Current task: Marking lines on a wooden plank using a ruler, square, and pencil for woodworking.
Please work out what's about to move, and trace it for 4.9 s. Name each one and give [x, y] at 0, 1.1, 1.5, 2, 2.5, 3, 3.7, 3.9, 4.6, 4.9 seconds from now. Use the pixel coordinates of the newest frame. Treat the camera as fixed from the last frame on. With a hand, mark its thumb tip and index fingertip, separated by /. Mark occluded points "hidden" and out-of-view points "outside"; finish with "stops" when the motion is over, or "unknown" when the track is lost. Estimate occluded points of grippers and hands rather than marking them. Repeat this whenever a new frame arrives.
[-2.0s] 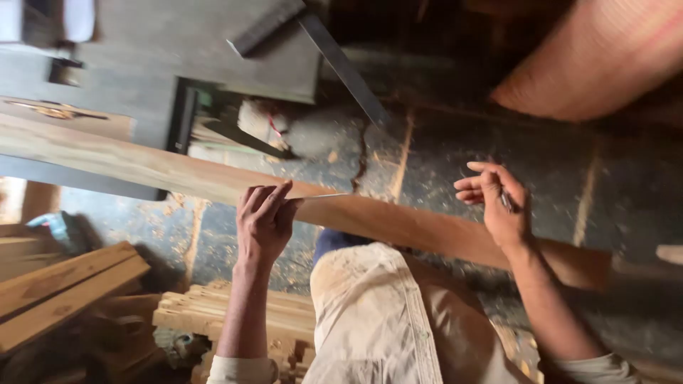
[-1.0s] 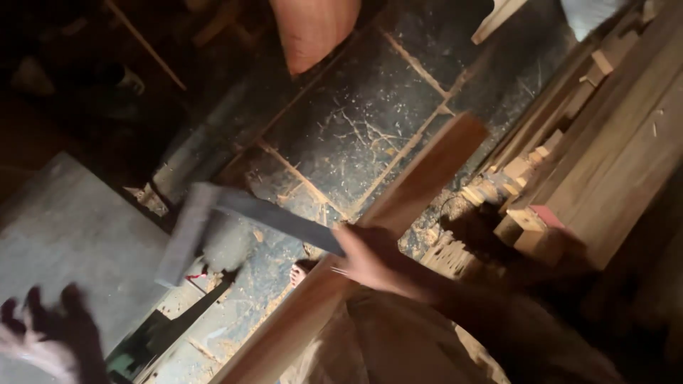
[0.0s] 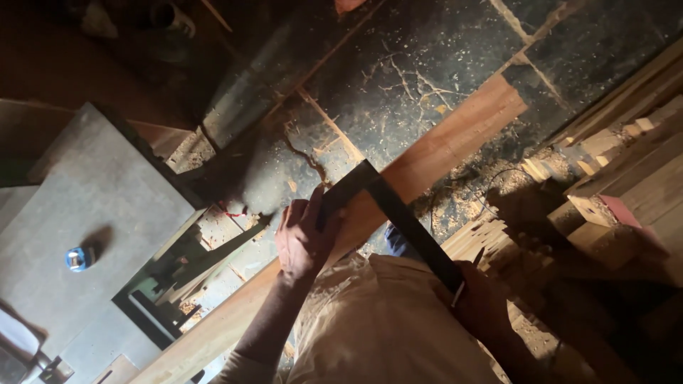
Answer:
black metal try square: [388, 203] [389, 206] [389, 206] [384, 208] [383, 210] stops
slim marking pencil: [467, 278] [446, 239] [427, 191] [419, 213] [412, 211] [428, 216] [447, 275] [451, 271] [453, 262] [453, 262]
left hand: [343, 213]/[320, 188] [339, 214]/[317, 190] [339, 214]/[317, 191] [339, 215]/[318, 192] [337, 216]/[316, 193] [337, 214]/[315, 191] [331, 219]/[309, 197] stops
right hand: [433, 284]/[452, 272] [429, 231]/[428, 217] [412, 188]/[406, 175] [402, 208]/[394, 193] [389, 207]/[385, 201] [401, 206]/[396, 195] [424, 261]/[421, 243] [428, 258]/[425, 239] [434, 252]/[431, 236] [433, 252]/[430, 235]

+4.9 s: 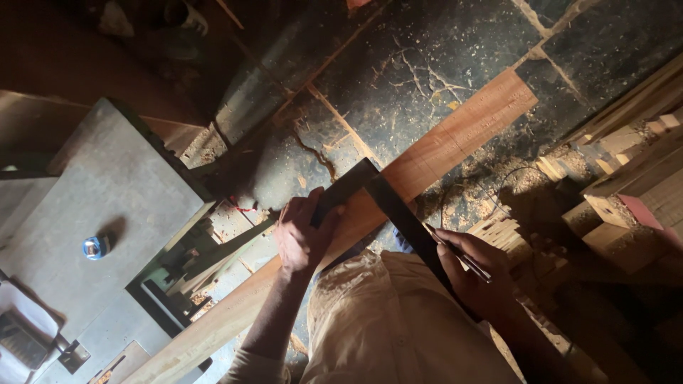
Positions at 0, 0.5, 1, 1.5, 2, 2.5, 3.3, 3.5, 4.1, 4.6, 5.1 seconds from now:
slim marking pencil: [462, 256] [410, 194] [426, 184] [426, 183] [423, 187] [404, 176] [456, 235] [450, 257] [455, 272] [467, 269] [464, 265]
right hand: [441, 245]/[439, 228] [392, 193]/[383, 178] [399, 182]/[393, 172] [408, 186]/[401, 172] [405, 187]/[401, 173] [391, 182]/[404, 195] [428, 239]/[421, 228] [429, 248]/[425, 229] [435, 256]/[434, 236] [443, 253]/[440, 234] [441, 250]/[438, 234]

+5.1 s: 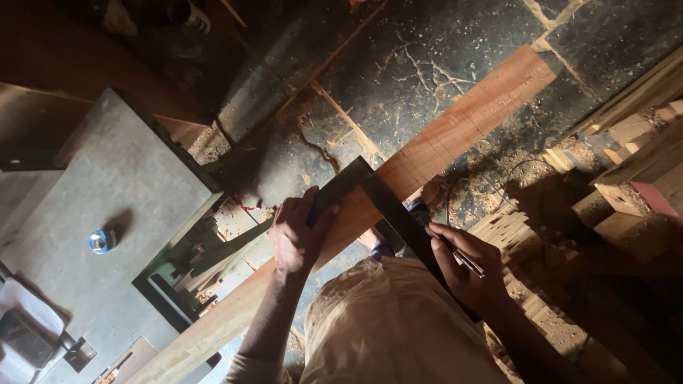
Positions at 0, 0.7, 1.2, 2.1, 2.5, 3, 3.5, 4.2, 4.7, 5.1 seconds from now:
slim marking pencil: [459, 254] [457, 246] [454, 237] [406, 183] [382, 159] [381, 159] [448, 258] [444, 264] [446, 263] [451, 261]
right hand: [436, 240]/[432, 225] [435, 237]/[432, 219] [432, 227]/[430, 209] [389, 181]/[380, 170] [376, 175]/[387, 186] [379, 174]/[391, 184] [423, 249]/[420, 230] [422, 249]/[420, 229] [422, 250]/[420, 229] [430, 247]/[428, 230]

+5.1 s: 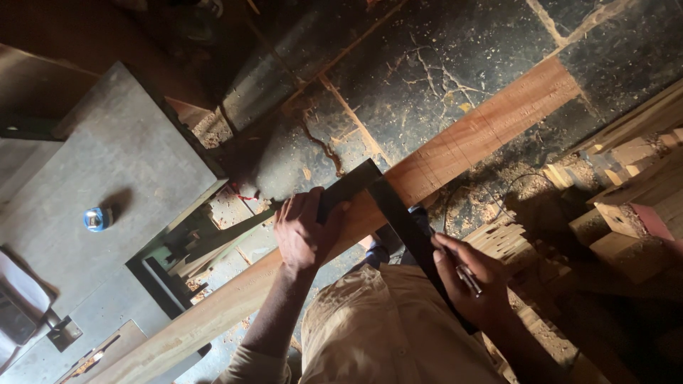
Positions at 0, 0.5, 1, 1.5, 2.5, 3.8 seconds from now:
black metal try square: [390, 205] [390, 209] [391, 208] [389, 210] [301, 188] [587, 43]
long wooden plank: [274, 271] [274, 271] [274, 271] [274, 271] [274, 271] [253, 283]
slim marking pencil: [461, 270] [413, 197] [403, 165] [393, 158] [399, 273] hidden
left hand: [348, 204]/[321, 188] [348, 207]/[323, 191] [349, 208]/[325, 193] [349, 211]/[326, 191] [251, 206]/[224, 196] [292, 270]/[277, 242]
right hand: [441, 254]/[439, 237] [396, 192]/[391, 175] [387, 174]/[391, 182] [386, 172]/[392, 180] [375, 264]/[385, 231] [552, 177]/[575, 171]

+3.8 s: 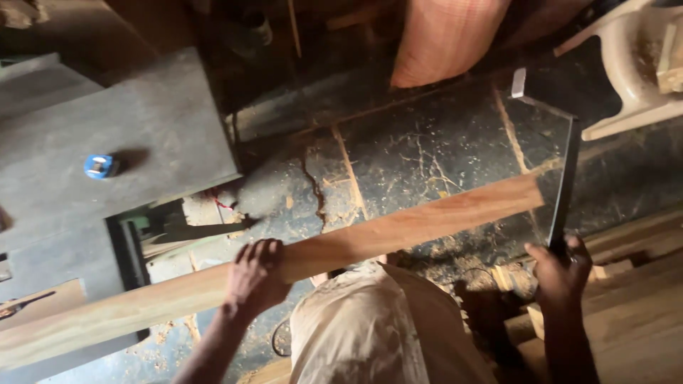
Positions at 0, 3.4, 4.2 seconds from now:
black metal try square: [572, 149] hidden [444, 178]
long wooden plank: [245, 277] [141, 313] [268, 236]
left hand: [287, 274]/[280, 244] [269, 277]/[252, 258] [399, 179]/[383, 148]
right hand: [530, 245]/[549, 243] [467, 131]/[452, 116] [447, 248]/[457, 253]

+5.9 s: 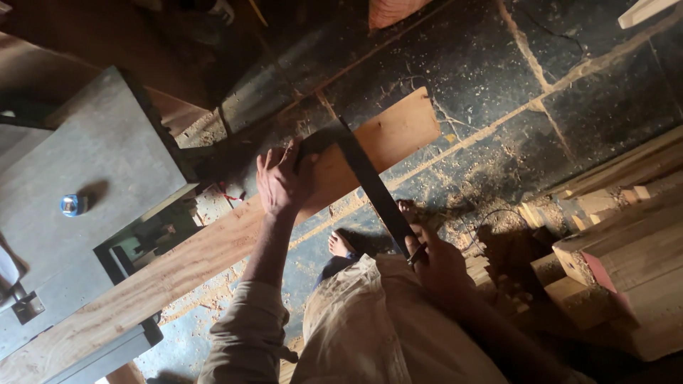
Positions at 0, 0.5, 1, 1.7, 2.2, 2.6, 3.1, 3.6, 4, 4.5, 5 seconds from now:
black metal try square: [361, 164] [360, 165] [361, 168] [360, 171] [360, 170] [324, 203] [313, 211] [322, 203] [327, 200] stops
slim marking pencil: [416, 254] [468, 225] [418, 180] [365, 111] [417, 242] [396, 166] [386, 162] [430, 223] [411, 263] [397, 237] [349, 194]
left hand: [314, 156]/[298, 137] [313, 156]/[298, 136] [313, 158]/[299, 137] [315, 161]/[300, 140] [314, 161]/[300, 141] [279, 193]/[262, 170] [271, 199]/[251, 180] [281, 192]/[261, 172] [284, 188]/[265, 169] stops
right hand: [410, 239]/[413, 230] [447, 209]/[437, 200] [392, 167]/[391, 157] [355, 128]/[369, 147] [397, 229]/[392, 216] [370, 163]/[371, 159] [367, 159]/[361, 155] [398, 210]/[395, 202] [391, 256]/[386, 248] [373, 223]/[367, 215] [333, 193]/[326, 183]

